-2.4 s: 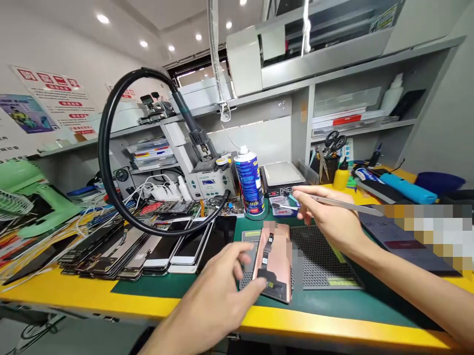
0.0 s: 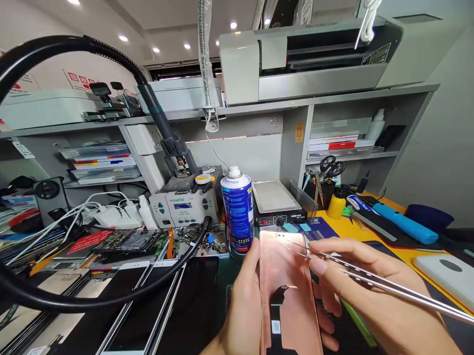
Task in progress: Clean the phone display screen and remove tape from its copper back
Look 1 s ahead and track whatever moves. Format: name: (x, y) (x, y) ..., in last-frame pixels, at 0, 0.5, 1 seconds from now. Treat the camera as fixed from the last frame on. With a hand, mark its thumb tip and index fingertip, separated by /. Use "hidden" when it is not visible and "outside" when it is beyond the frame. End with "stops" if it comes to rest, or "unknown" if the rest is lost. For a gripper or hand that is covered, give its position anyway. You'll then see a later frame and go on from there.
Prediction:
copper-backed phone display: (289, 305) (299, 311) (300, 315)
long metal tweezers: (381, 282) (357, 300) (358, 302)
left hand: (259, 239)/(336, 296) (288, 246)/(330, 251) (277, 248)/(313, 248)
right hand: (311, 260)/(302, 253) (305, 281)/(308, 283) (307, 285)/(306, 283)

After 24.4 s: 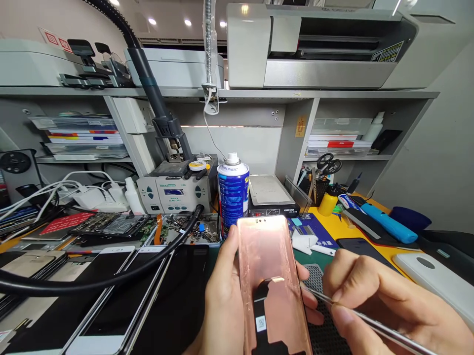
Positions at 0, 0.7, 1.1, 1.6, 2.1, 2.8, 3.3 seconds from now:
copper-backed phone display: (270, 290) (280, 300) (285, 312) (292, 329) (292, 343) stops
long metal tweezers: (381, 326) (447, 273) (415, 258) (405, 251) (375, 280) (381, 295) (384, 289)
left hand: (237, 228)/(308, 273) (259, 234)/(297, 262) (271, 246)/(289, 255) (278, 261)/(278, 276) (279, 257)/(295, 270) (295, 277)/(287, 297) (283, 266)/(275, 279)
right hand: (326, 294)/(345, 318) (343, 256)/(356, 273) (335, 250)/(350, 262) (332, 243)/(348, 256) (323, 269)/(335, 275) (312, 277)/(328, 286) (316, 275)/(329, 273)

